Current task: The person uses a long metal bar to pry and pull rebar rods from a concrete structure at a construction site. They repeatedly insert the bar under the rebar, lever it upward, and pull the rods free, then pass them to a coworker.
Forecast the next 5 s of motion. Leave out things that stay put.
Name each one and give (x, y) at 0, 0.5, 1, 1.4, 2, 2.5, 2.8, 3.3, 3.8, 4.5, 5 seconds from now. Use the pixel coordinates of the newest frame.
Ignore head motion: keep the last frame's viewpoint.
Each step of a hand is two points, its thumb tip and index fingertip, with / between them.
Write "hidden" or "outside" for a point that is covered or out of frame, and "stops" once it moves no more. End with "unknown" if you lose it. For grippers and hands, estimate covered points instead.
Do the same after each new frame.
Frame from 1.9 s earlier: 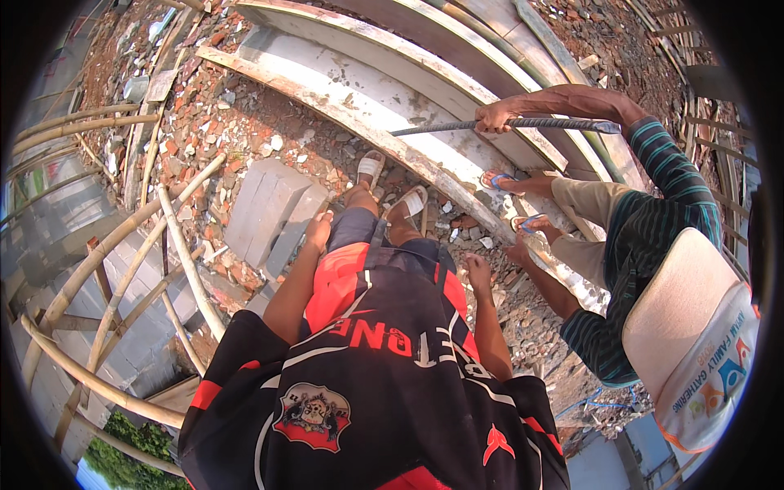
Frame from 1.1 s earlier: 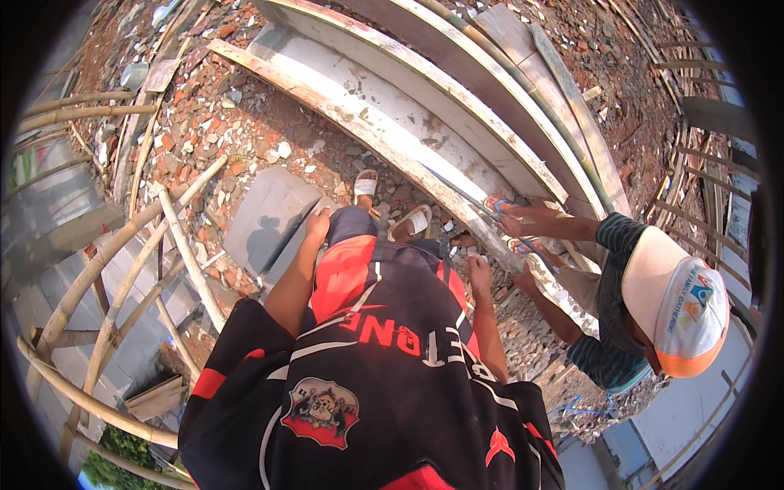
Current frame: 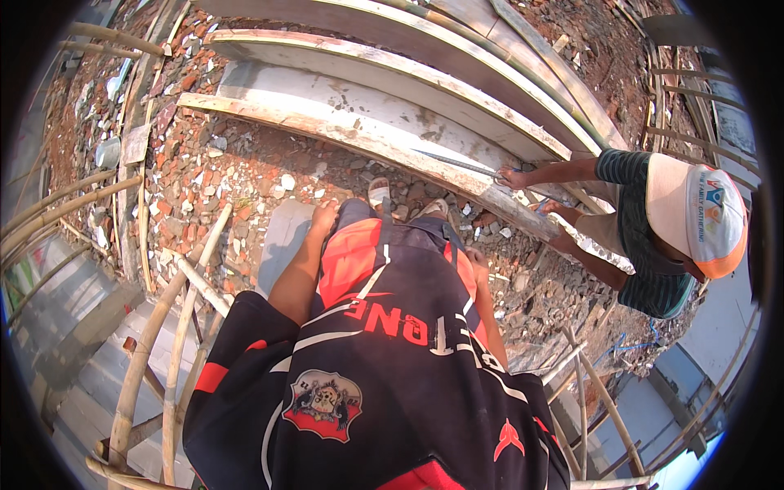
ribbed steel crowbar: (496, 175) (496, 175) (496, 175) (496, 175) (496, 175) (496, 175) (496, 175) (560, 224) (406, 185) (372, 122) (316, 101)
left hand: (332, 200)/(335, 201) (335, 203)/(337, 205) (340, 211)/(342, 211) (346, 223)/(347, 224) (355, 226)/(355, 226) (356, 237)/(356, 237) (350, 240)/(350, 238) (348, 244)/(349, 242) (351, 178)/(375, 175) (350, 141)/(373, 142) (342, 226)/(352, 227)
right hand: (466, 247)/(462, 248) (483, 244)/(474, 256) (492, 235)/(480, 246) (500, 233)/(487, 243) (499, 232)/(489, 240) (493, 229)/(486, 234) (501, 217)/(501, 214) (501, 191)/(514, 184) (444, 218)/(454, 208) (532, 236)/(550, 234) (546, 186)/(557, 192)

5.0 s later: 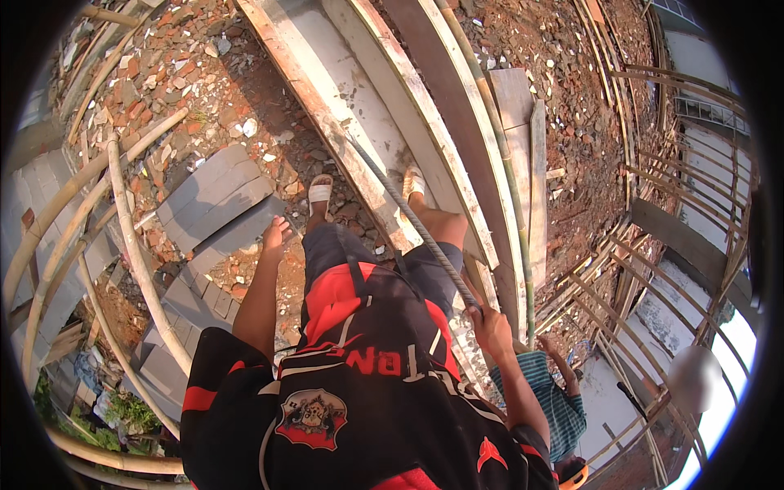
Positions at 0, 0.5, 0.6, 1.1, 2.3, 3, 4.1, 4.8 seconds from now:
ribbed steel crowbar: (410, 217) (470, 189) (465, 191) (482, 169) (442, 182) (420, 198) (436, 174) (512, 176)
left hand: (277, 215)/(284, 218) (373, 185)/(385, 192) (373, 184)/(386, 188) (369, 179)/(381, 181) (355, 191)/(333, 198) (353, 196)/(333, 203) (363, 200)/(347, 203) (370, 294)/(369, 296)
right hand: (475, 307)/(479, 314) (496, 290)/(499, 282) (503, 288)/(500, 276) (523, 236)/(518, 223) (506, 239)/(515, 237) (465, 252)/(473, 250) (528, 208)/(541, 210) (511, 233)/(520, 230)

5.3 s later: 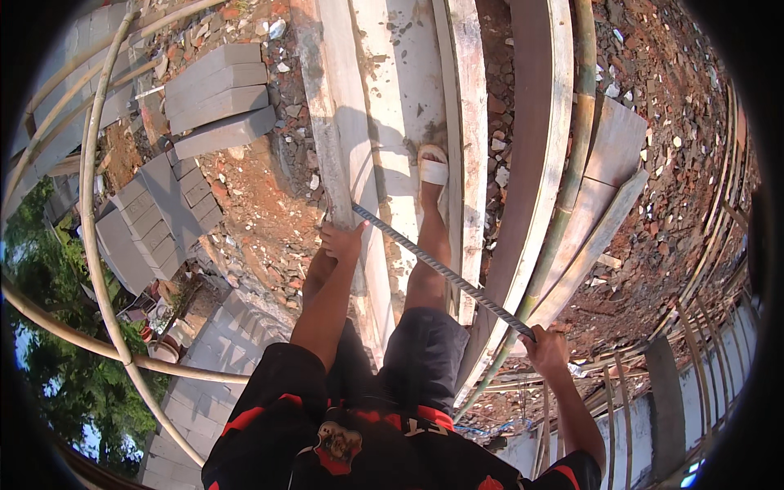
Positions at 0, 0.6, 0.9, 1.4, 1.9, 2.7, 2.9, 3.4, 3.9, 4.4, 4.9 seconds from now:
ribbed steel crowbar: (441, 268) (422, 161) (426, 184) (465, 155) (453, 185) (424, 232) (417, 241) (441, 216) (441, 207) (394, 229) (403, 225)
left hand: (365, 225)/(326, 226) (357, 220)/(342, 213) (356, 221)/(343, 212) (401, 171)/(373, 139) (412, 149)/(398, 148) (423, 211)/(420, 201) (409, 219)/(416, 212) (425, 210)/(425, 200) (428, 202)/(425, 194) (385, 226)/(392, 218) (390, 218)/(398, 211)
right hand: (522, 339)/(534, 340) (496, 300)/(508, 307) (501, 311)/(512, 319) (598, 253)/(615, 253) (547, 282)/(569, 284) (485, 380)/(504, 378) (473, 384)/(491, 389) (512, 320)/(524, 325) (512, 295)/(523, 297) (444, 321)/(452, 330) (450, 320)/(462, 324)

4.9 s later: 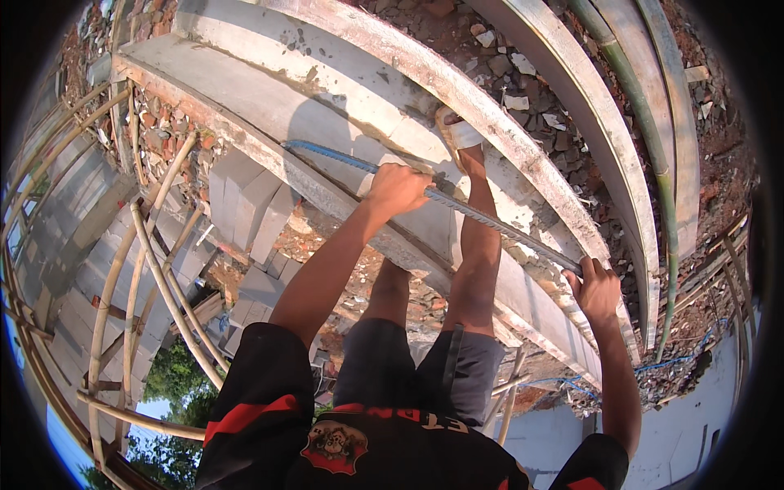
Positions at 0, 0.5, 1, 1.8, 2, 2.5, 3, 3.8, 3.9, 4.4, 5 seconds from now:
ribbed steel crowbar: (435, 195) (434, 112) (408, 162) (437, 182) (439, 187) (434, 188) (432, 177) (381, 241) (360, 265) (432, 300) (296, 298)
left hand: (422, 196)/(426, 183) (392, 122)/(381, 119) (409, 140)/(393, 143) (433, 183)/(435, 177) (435, 192)/(435, 184) (435, 196)/(434, 184) (436, 186)/(434, 174) (398, 198)/(395, 191) (385, 231)/(372, 220) (357, 305)/(364, 305) (282, 289)/(289, 279)
right hand: (566, 272)/(585, 269) (677, 185)/(719, 167) (661, 275)/(710, 278) (600, 262)/(624, 263) (590, 263)/(610, 267) (560, 252)/(575, 251) (552, 232)/(565, 225) (529, 403)/(567, 418) (519, 420)/(563, 431) (569, 453)/(598, 445) (462, 461)/(511, 457)

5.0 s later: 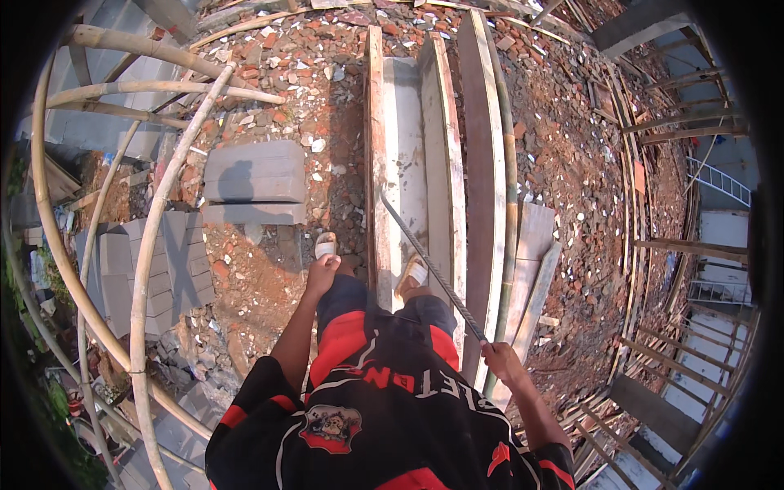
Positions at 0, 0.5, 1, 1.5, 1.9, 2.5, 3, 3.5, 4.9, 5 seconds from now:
ribbed steel crowbar: (430, 265) (384, 228) (400, 205) (372, 214) (354, 225) (342, 239) (334, 249) (339, 259) (405, 202) (401, 204)
left hand: (338, 259)/(336, 258) (374, 202)/(375, 210) (402, 211)/(400, 205) (373, 201)/(378, 205) (358, 201)/(359, 209) (350, 224)/(348, 238) (338, 237)/(336, 246) (343, 252)/(341, 254) (399, 193)/(402, 194) (401, 200)/(405, 200)
right hand: (483, 342)/(487, 358) (418, 290)/(408, 303) (402, 194)/(407, 203) (368, 238)/(380, 238) (338, 269)/(331, 288) (322, 298)/(322, 315) (307, 321)/(311, 332) (316, 340)/(321, 348) (446, 225)/(460, 232) (447, 229)/(466, 240)

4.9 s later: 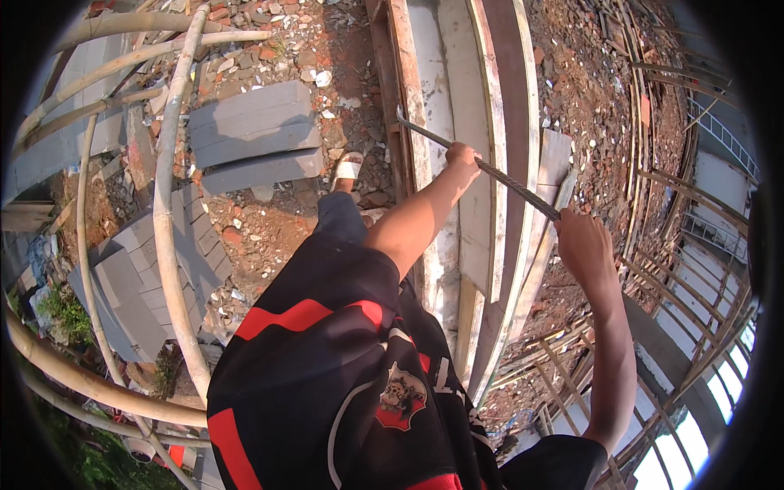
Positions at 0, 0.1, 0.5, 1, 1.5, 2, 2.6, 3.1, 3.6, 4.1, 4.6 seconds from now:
ribbed steel crowbar: (483, 165) (478, 168) (473, 213) (427, 274) (374, 248) (359, 249) (378, 247) (409, 262) (395, 252) (390, 249) (382, 251)
left hand: (454, 141)/(459, 143) (456, 149)/(462, 149) (463, 191)/(466, 192) (421, 225)/(424, 236) (379, 219)/(371, 236) (362, 214)/(351, 223) (376, 219)/(372, 230) (398, 210)/(399, 222) (393, 209)/(394, 224) (386, 207)/(386, 224) (382, 208)/(381, 225)
right hand: (558, 220)/(565, 224) (561, 226)/(574, 236) (541, 284)/(552, 299) (432, 352)/(428, 361) (360, 337)/(350, 349) (345, 328)/(340, 338) (373, 320)/(371, 330) (413, 350)/(410, 355) (387, 348)/(378, 354) (376, 345)/(366, 361) (362, 343)/(351, 359)

